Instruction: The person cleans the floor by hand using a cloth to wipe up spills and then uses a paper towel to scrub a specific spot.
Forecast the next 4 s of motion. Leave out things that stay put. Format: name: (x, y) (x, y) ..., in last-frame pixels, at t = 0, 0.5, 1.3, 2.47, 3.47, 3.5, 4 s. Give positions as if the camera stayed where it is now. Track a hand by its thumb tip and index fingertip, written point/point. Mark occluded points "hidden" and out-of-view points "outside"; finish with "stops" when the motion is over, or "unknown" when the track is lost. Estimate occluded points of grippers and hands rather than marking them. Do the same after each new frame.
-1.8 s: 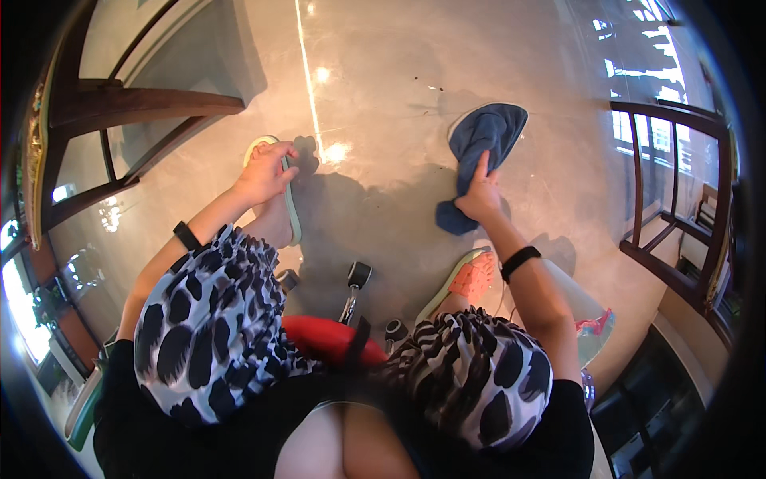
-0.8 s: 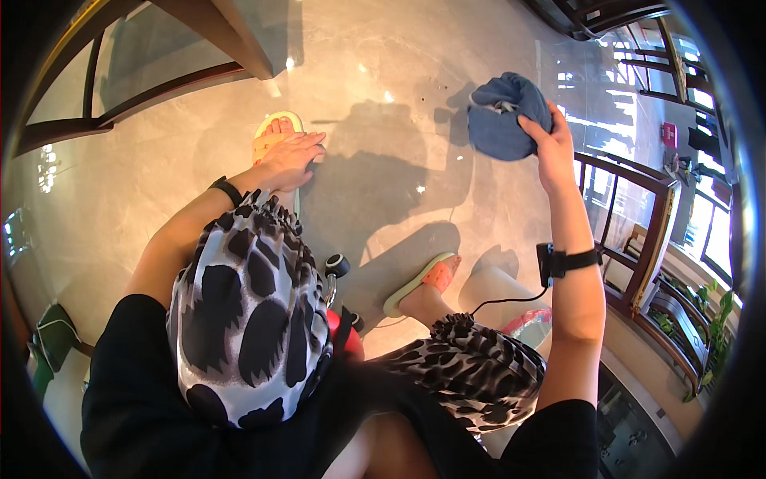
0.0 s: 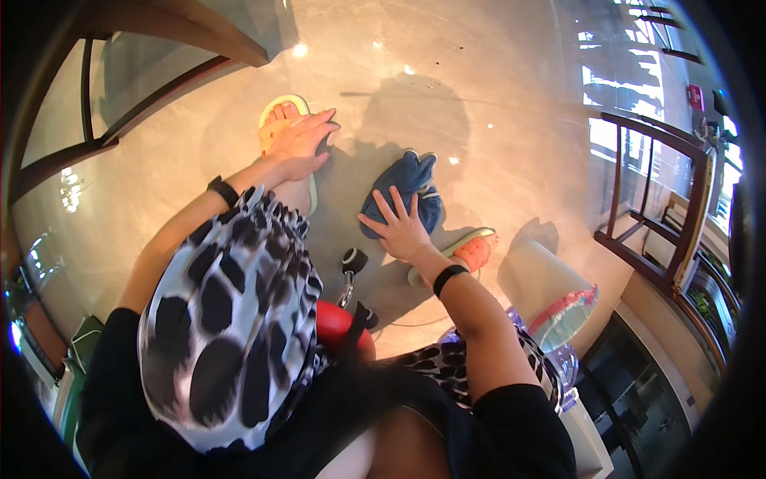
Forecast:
blue cleaning cloth: (402, 192) (428, 56) (428, 68) (430, 171) (539, 122) (539, 129) (450, 199)
left hand: (321, 156)/(335, 128) (314, 154)/(330, 127) (321, 150)/(327, 137) (314, 162)/(329, 134) (300, 166)/(320, 142) (300, 166)/(321, 141) (309, 173)/(325, 138)
right hand: (382, 237)/(363, 216) (422, 50)/(418, 23) (407, 56)/(399, 38) (439, 196)/(427, 164) (538, 120)/(561, 97) (539, 128)/(564, 109) (463, 189)/(487, 210)

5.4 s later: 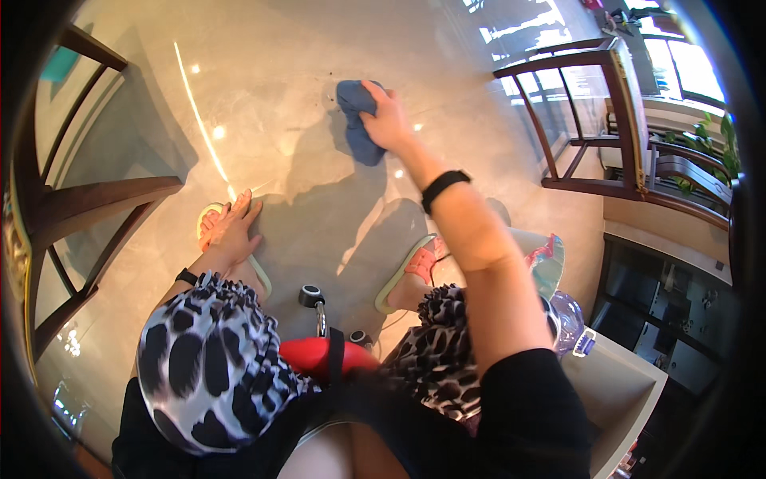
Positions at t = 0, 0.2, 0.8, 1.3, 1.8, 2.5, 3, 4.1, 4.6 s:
blue cleaning cloth: (361, 121) (448, 114) (490, 204) hidden hidden (494, 175) (319, 35) (154, 108) (148, 151)
left hand: (257, 240)/(259, 200) (244, 222)/(245, 191) (195, 305)/(183, 288) (202, 299)/(179, 281) (155, 279)/(135, 251) (212, 150)/(206, 133) (208, 99)/(218, 108) (138, 108)/(129, 98) (160, 130)/(136, 150)
right hand: (367, 112)/(373, 80) (450, 109)/(438, 73) (490, 207)/(512, 184) (486, 244)/(485, 230) (484, 240)/(485, 230) (501, 184)/(512, 167) (345, 25)/outside (197, 140)/(176, 120) (293, 121)/(283, 104)

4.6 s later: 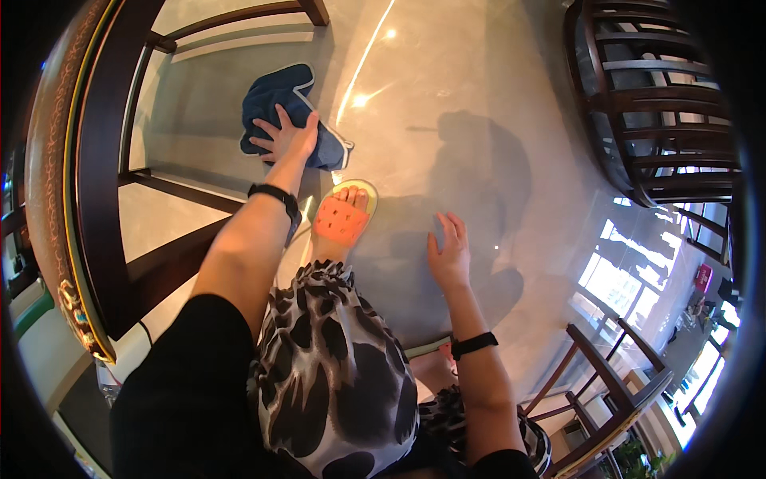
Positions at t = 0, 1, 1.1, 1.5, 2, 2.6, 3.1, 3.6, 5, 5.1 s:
blue cleaning cloth: (291, 117) (476, 156) (481, 185) (447, 57) (458, 37) (506, 223) (593, 208) (585, 181) (571, 104) (585, 89)
left hand: (317, 111)/(279, 102) (411, 137)/(394, 89) (412, 139)/(396, 89) (412, 143)/(394, 91) (410, 146)/(396, 92) (411, 140)/(398, 87) (461, 175)/(468, 119) (456, 175)/(462, 120) unknown
right hand: (435, 236)/(441, 213) (450, 169)/(467, 136) (459, 198)/(474, 167) (415, 71)/(422, 36) (437, 37)/(433, 18) (499, 216)/(508, 195) (607, 196)/(617, 210) (573, 176)/(589, 166) (575, 125)/(568, 105) (587, 118)/(578, 100)

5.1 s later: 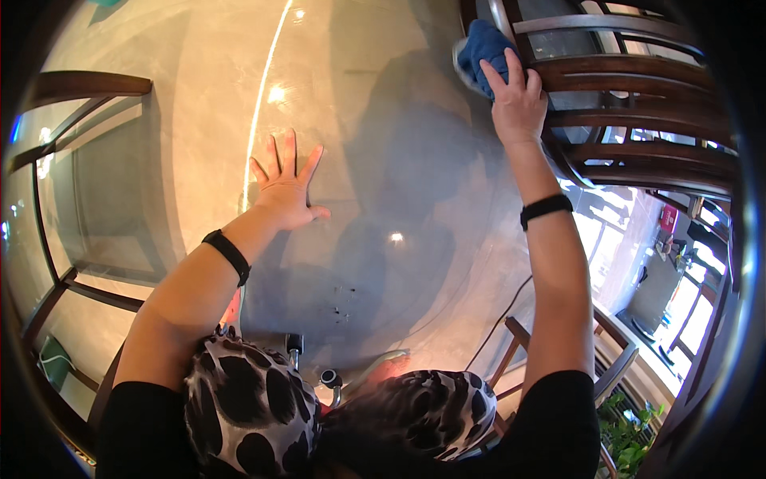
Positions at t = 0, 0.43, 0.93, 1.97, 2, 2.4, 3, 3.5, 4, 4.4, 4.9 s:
blue cleaning cloth: (486, 57) (492, 64) (481, 76) (438, 73) (433, 64) (408, 78) (434, 55) (487, 161) (531, 211) (490, 168) (436, 265)
right hand: (491, 95)/(476, 74) (498, 96)/(488, 77) (488, 106)/(477, 87) (426, 94)/(438, 59) (420, 85)/(435, 47) (399, 107)/(387, 78) (436, 70)/(436, 40) (484, 177)/(497, 154) (535, 197)/(553, 201) (476, 182)/(489, 153) (447, 291)/(445, 264)

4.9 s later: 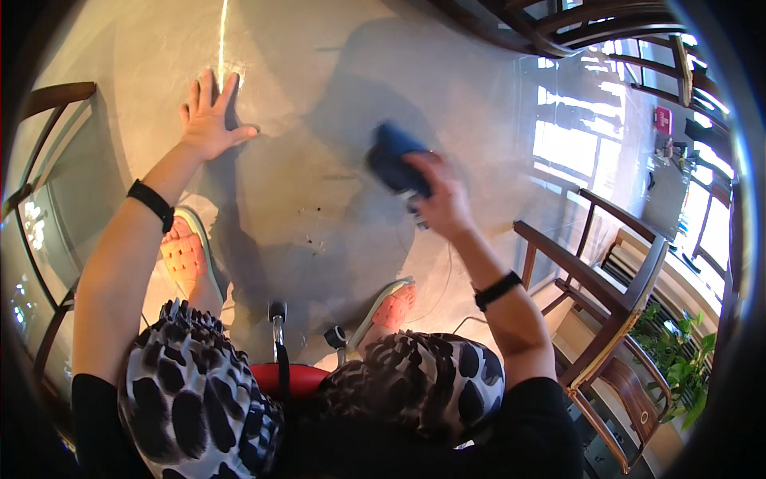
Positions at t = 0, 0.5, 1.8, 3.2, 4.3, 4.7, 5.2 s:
blue cleaning cloth: (401, 164) (428, 131) (415, 214) (387, 189) (323, 197) (380, 198) (403, 228)
left hand: (245, 132)/(231, 74) (208, 151)/(221, 94) (320, 220)/(342, 174) unknown
right hand: (424, 193)/(409, 159) (430, 159)/(425, 125) (413, 235)/(424, 206) (372, 215)/(380, 185) (330, 217)/(316, 191) (378, 212)/(398, 181) (411, 237)/(403, 219)

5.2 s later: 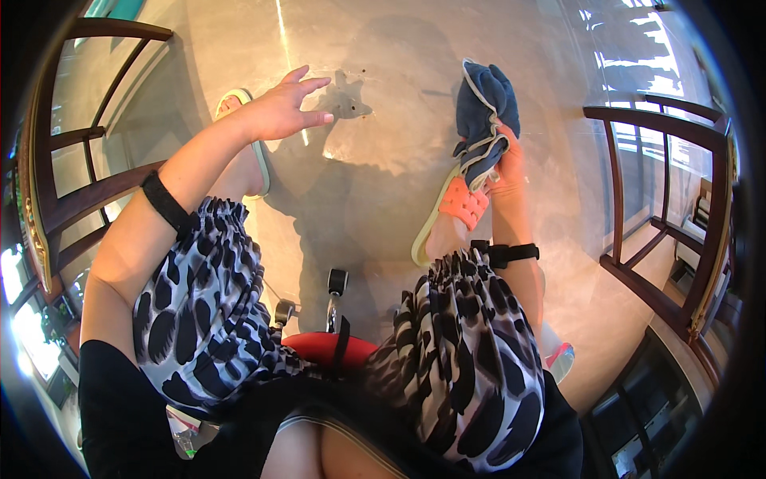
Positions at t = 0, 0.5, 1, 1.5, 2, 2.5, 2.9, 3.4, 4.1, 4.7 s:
blue cleaning cloth: (485, 117) (444, 107) (489, 112) (531, 154) (508, 130) (521, 117) (499, 83) (505, 91) (514, 78) (513, 75)
left hand: (328, 120)/(326, 78) (395, 126)/(392, 108) (367, 100)/(367, 111) (342, 91)/(346, 89) (315, 107)/(321, 79) (282, 104)/(304, 63) (304, 108)/(316, 79) (289, 104)/(292, 80) (316, 120)/(322, 95) (313, 115)/(319, 92)
right hand: (495, 123)/(483, 111) (465, 101)/(440, 93) (504, 115)/(485, 104) (541, 157)/(531, 150) (493, 147)/(512, 124) (520, 134)/(537, 109) (489, 106)/(496, 77) (501, 114)/(514, 84) (491, 79)/(522, 67) (487, 74)/(517, 62)

